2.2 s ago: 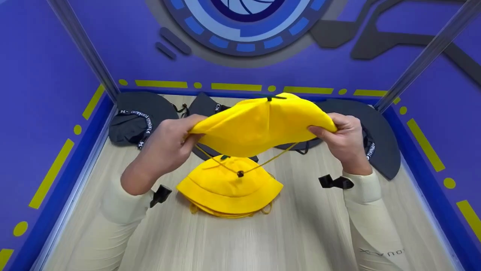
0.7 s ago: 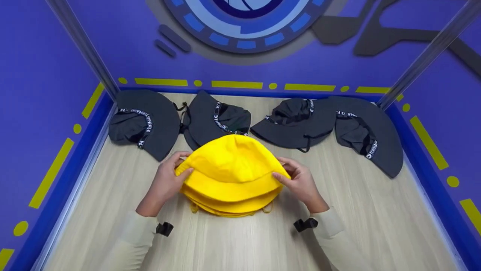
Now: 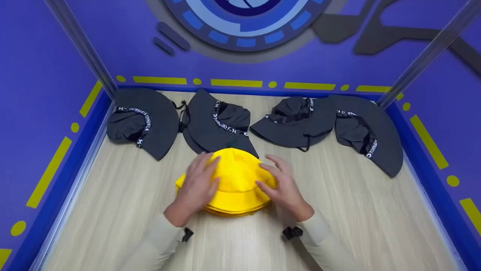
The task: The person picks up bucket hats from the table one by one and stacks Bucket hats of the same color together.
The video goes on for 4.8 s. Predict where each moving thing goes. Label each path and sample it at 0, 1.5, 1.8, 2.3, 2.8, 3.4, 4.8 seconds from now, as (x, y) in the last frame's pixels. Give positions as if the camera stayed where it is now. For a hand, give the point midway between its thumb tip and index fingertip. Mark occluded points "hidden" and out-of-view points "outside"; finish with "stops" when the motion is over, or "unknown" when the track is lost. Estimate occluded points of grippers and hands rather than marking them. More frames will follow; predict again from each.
yellow bucket hat: (232, 178) (220, 181) (218, 175) stops
dark gray bucket hat with lettered band: (294, 122) (294, 122) (294, 122) (294, 122) (289, 109) (291, 114) (290, 135)
left hand: (221, 170) (229, 187) stops
right hand: (260, 177) (238, 178) (284, 138) (326, 131) (320, 135) (324, 128) (311, 159)

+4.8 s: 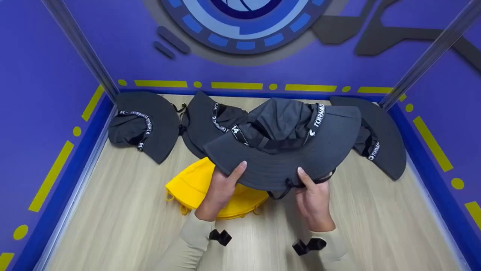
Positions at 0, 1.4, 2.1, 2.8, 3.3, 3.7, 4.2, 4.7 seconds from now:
dark gray bucket hat with lettered band: (284, 143) (331, 170) (331, 178) (322, 183) stops
left hand: (244, 158) (260, 170) (295, 201) (294, 206) (294, 204) (295, 204) (318, 199) (319, 201)
right hand: (311, 163) (370, 182) (368, 184) (368, 188) (355, 192) (351, 194) (353, 191) (390, 162)

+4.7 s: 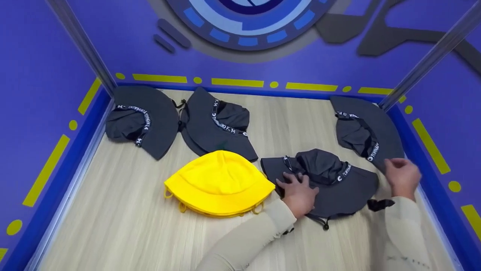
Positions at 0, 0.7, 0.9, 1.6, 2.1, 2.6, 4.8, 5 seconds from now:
dark gray bucket hat with lettered band: (368, 132) (368, 132) (368, 133) (372, 133) (373, 130) (374, 121) (318, 152) (326, 154)
left hand: (319, 201) (319, 201) (319, 202) (318, 202) (318, 202) (315, 200) (249, 141) (251, 144)
right hand: (389, 163) (393, 170) (391, 169) (393, 166) (390, 160) (398, 150) unknown

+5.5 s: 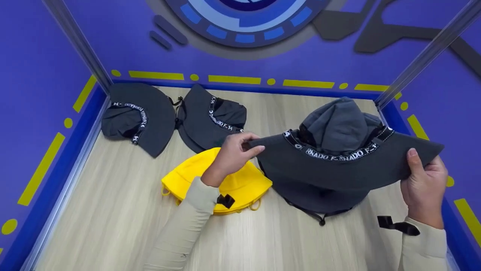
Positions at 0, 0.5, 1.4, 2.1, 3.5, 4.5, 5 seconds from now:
dark gray bucket hat with lettered band: (342, 145) (332, 169) (320, 173) (316, 172) stops
left hand: (265, 149) (273, 160) (288, 178) (294, 191) (191, 130) stops
right hand: (409, 151) (392, 163) (364, 166) (325, 173) (315, 175) stops

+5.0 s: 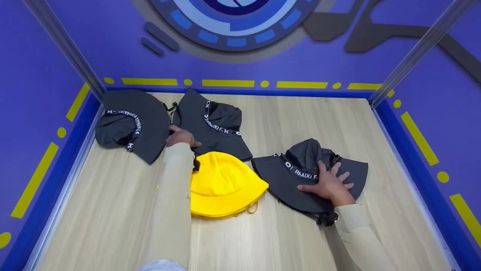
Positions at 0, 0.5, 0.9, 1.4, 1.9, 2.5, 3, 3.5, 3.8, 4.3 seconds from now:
dark gray bucket hat with lettered band: (210, 125) (210, 124) (211, 124) (214, 122) (214, 122) (214, 101) (220, 84) (239, 89) (246, 100) (271, 118)
left hand: (188, 136) (187, 138) (186, 134) (186, 124) (184, 121) (194, 107) (198, 99) (212, 108) (218, 120) (237, 144)

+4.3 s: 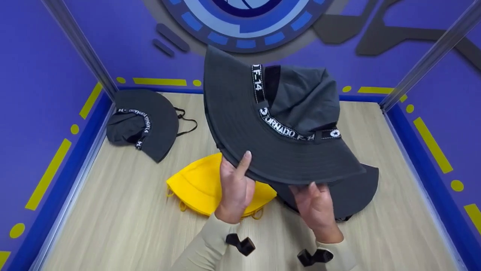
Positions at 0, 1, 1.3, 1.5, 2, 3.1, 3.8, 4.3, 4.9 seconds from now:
dark gray bucket hat with lettered band: (278, 120) (327, 139) (336, 138) (352, 136) (367, 145) (323, 169) (322, 170) (321, 171) (318, 172)
left hand: (243, 146) (220, 133) (255, 137) (265, 136) (282, 154) (282, 175) (285, 176) (278, 174) (180, 139)
right hand: (310, 176) (372, 173) (387, 169) (405, 168) (419, 170) (373, 178) (339, 171) (308, 180) (306, 181)

